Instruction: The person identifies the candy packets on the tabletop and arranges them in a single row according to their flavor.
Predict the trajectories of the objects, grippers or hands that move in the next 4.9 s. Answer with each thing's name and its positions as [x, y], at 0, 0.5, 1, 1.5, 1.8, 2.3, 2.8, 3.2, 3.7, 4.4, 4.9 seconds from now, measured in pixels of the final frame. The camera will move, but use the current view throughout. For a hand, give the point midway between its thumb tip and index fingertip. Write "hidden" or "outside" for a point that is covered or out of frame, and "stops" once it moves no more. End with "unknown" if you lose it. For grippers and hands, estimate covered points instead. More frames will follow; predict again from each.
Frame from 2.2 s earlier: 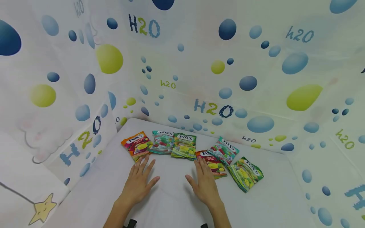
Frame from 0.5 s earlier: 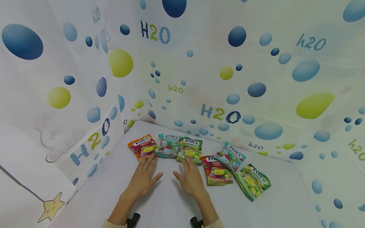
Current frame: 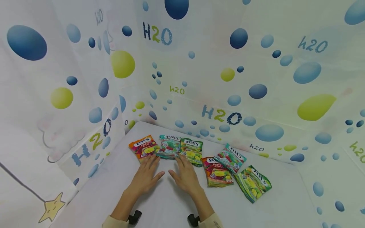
left hand: [157, 166] [157, 162] [160, 159] [160, 156] [162, 154] [163, 152] [163, 150] [162, 148] [162, 145] stops
right hand: [168, 164] [167, 161] [167, 160] [167, 158] [168, 157] [169, 155] [173, 151] [175, 150] [176, 150] [175, 148] [174, 145]

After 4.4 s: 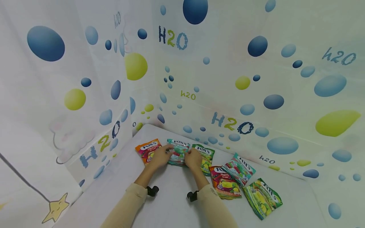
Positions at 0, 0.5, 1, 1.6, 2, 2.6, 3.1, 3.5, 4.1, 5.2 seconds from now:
teal Fox's candy packet: [178, 152] [177, 150] [175, 150] [176, 153] [174, 156] [170, 161] [165, 166] [160, 171] [155, 177] [149, 184]
left hand: [169, 149] [167, 147] [165, 147] [164, 150] [162, 152] [158, 157] [153, 161] [148, 166] [141, 170] [136, 176]
right hand: [182, 154] [181, 150] [180, 150] [179, 154] [178, 156] [174, 162] [169, 166] [164, 171] [157, 178] [152, 184]

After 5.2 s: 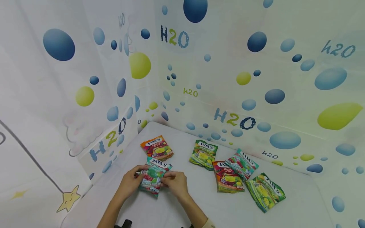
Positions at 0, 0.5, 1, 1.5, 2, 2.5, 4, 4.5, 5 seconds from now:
left hand: [142, 170] [142, 171] [142, 173] [142, 173] [143, 172] [145, 166] [190, 162] [201, 161] [213, 164]
right hand: [157, 178] [158, 180] [158, 181] [159, 181] [160, 181] [166, 179] [216, 166] [232, 168] [244, 170]

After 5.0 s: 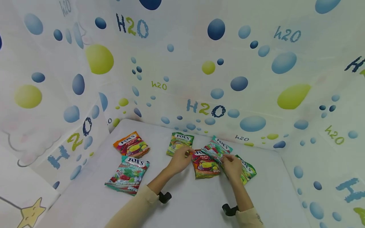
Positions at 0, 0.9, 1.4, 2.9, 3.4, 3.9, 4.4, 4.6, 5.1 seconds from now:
left hand: [189, 154] [196, 149] [199, 146] [202, 147] [202, 146] [202, 145] stops

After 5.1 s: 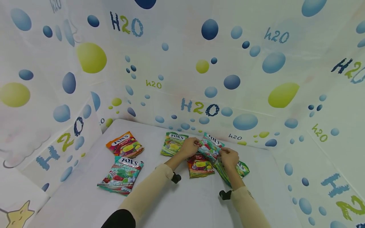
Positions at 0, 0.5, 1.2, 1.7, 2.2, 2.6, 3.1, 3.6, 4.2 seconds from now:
teal Fox's candy packet: [210, 147] [207, 144] [203, 143] [198, 145] [192, 146] [188, 148] [183, 151] [178, 155] [173, 160]
left hand: [195, 143] [192, 141] [187, 142] [180, 143] [174, 146] [171, 148] [166, 153] [160, 156] [154, 162]
right hand: [217, 149] [214, 146] [211, 144] [205, 145] [199, 146] [196, 148] [192, 152] [187, 154] [182, 158]

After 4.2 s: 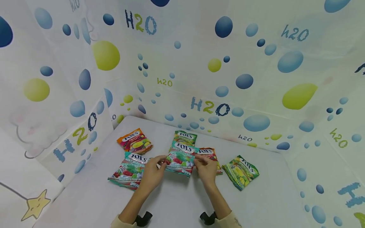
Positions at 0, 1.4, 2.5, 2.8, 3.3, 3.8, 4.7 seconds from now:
teal Fox's candy packet: [181, 159] [167, 169] [160, 175] [159, 176] stops
left hand: [163, 160] [147, 171] [140, 178] [139, 179] [139, 180] [139, 181] [131, 170]
right hand: [190, 157] [176, 166] [169, 173] [168, 174] [168, 175] [168, 176] [165, 163]

